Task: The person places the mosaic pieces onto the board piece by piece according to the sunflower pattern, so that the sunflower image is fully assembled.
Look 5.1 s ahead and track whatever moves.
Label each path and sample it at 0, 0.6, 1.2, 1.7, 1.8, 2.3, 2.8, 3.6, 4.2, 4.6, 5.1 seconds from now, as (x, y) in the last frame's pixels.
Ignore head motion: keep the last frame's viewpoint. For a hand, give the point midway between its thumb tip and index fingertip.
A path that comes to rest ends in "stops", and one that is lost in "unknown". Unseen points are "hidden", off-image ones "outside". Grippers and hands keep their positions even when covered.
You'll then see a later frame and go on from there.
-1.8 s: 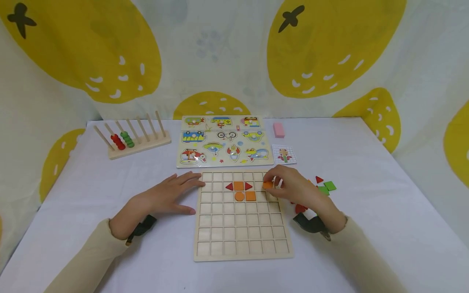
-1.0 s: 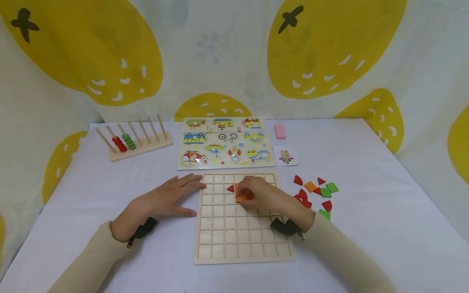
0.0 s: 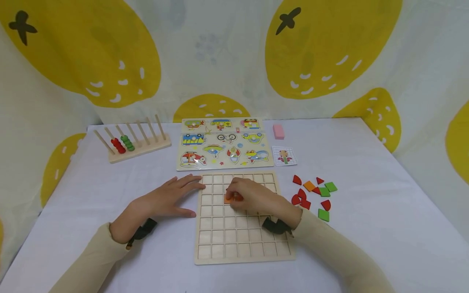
orange square tile: (309, 186) (309, 186) (309, 186) (309, 186) (309, 186) (309, 186) (306, 181) (301, 183) (281, 192) (264, 200) (249, 209)
right hand: (233, 204) (253, 198) (288, 188) (308, 184) (309, 185) (312, 188) (310, 185) (305, 185) (284, 191) (266, 203) (252, 215)

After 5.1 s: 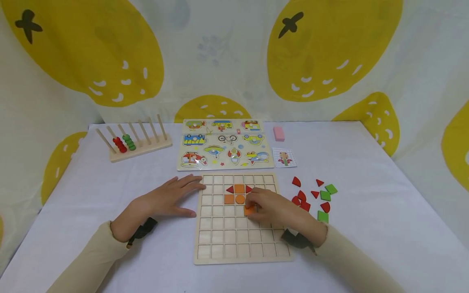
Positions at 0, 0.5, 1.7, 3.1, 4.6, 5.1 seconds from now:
red triangle tile: (320, 182) (320, 182) (320, 182) (320, 182) (301, 182) (279, 197)
right hand: (252, 215) (246, 215) (280, 194) (322, 185) (301, 188) (283, 200)

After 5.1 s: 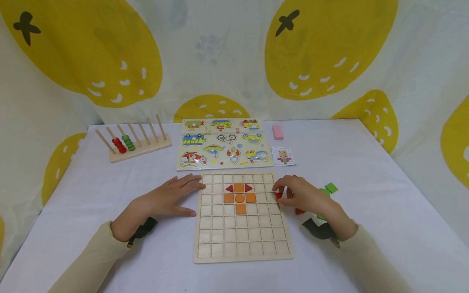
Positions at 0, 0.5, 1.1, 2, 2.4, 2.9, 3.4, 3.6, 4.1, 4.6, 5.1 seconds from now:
red triangle tile: (278, 195) (261, 207) (253, 210) stops
right hand: (282, 198) (264, 212) (258, 212) (258, 211) (273, 204) (298, 198) (315, 194) (319, 195) (316, 194) stops

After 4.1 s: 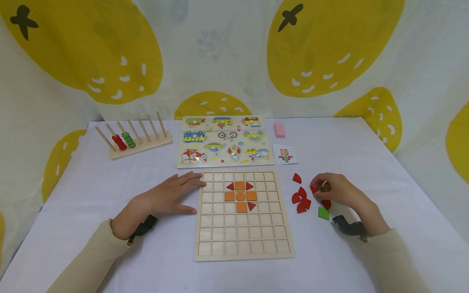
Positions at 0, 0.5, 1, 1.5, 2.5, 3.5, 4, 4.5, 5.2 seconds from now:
red triangle tile: (314, 190) (312, 190) (309, 190) (303, 188) (256, 198) (230, 206) stops
right hand: (317, 193) (314, 193) (315, 194) (309, 192) (262, 203) (234, 212) (235, 211) (253, 210) (289, 198)

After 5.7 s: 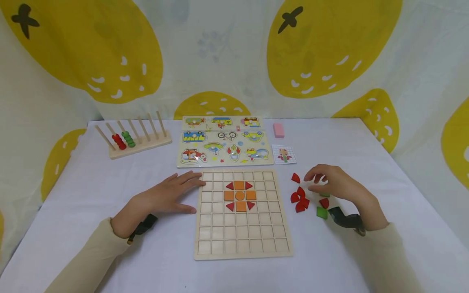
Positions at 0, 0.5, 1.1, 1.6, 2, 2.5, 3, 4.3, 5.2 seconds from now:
green square tile: hidden (324, 192) (319, 188) (306, 187) (306, 189) (304, 186) (291, 195) (251, 218) (242, 218)
green square tile: (331, 186) (331, 186) (326, 184) (314, 184) stops
right hand: (312, 188) (325, 191) (321, 190) (307, 189) (307, 191) (306, 189) (294, 199) (252, 228) (245, 226)

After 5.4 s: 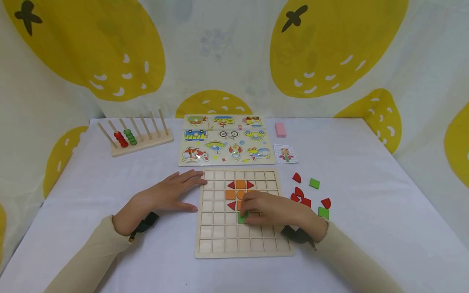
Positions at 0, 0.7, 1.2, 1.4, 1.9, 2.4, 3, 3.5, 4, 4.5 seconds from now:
red quarter-circle tile: (297, 177) (297, 176) (297, 176) (296, 176) (294, 178) (292, 179) (290, 184) (277, 194) (261, 215) (258, 218)
right hand: (249, 223) (281, 198) (299, 182) (303, 179) (298, 181) (295, 183) (293, 187) (280, 199) (263, 222) (262, 224)

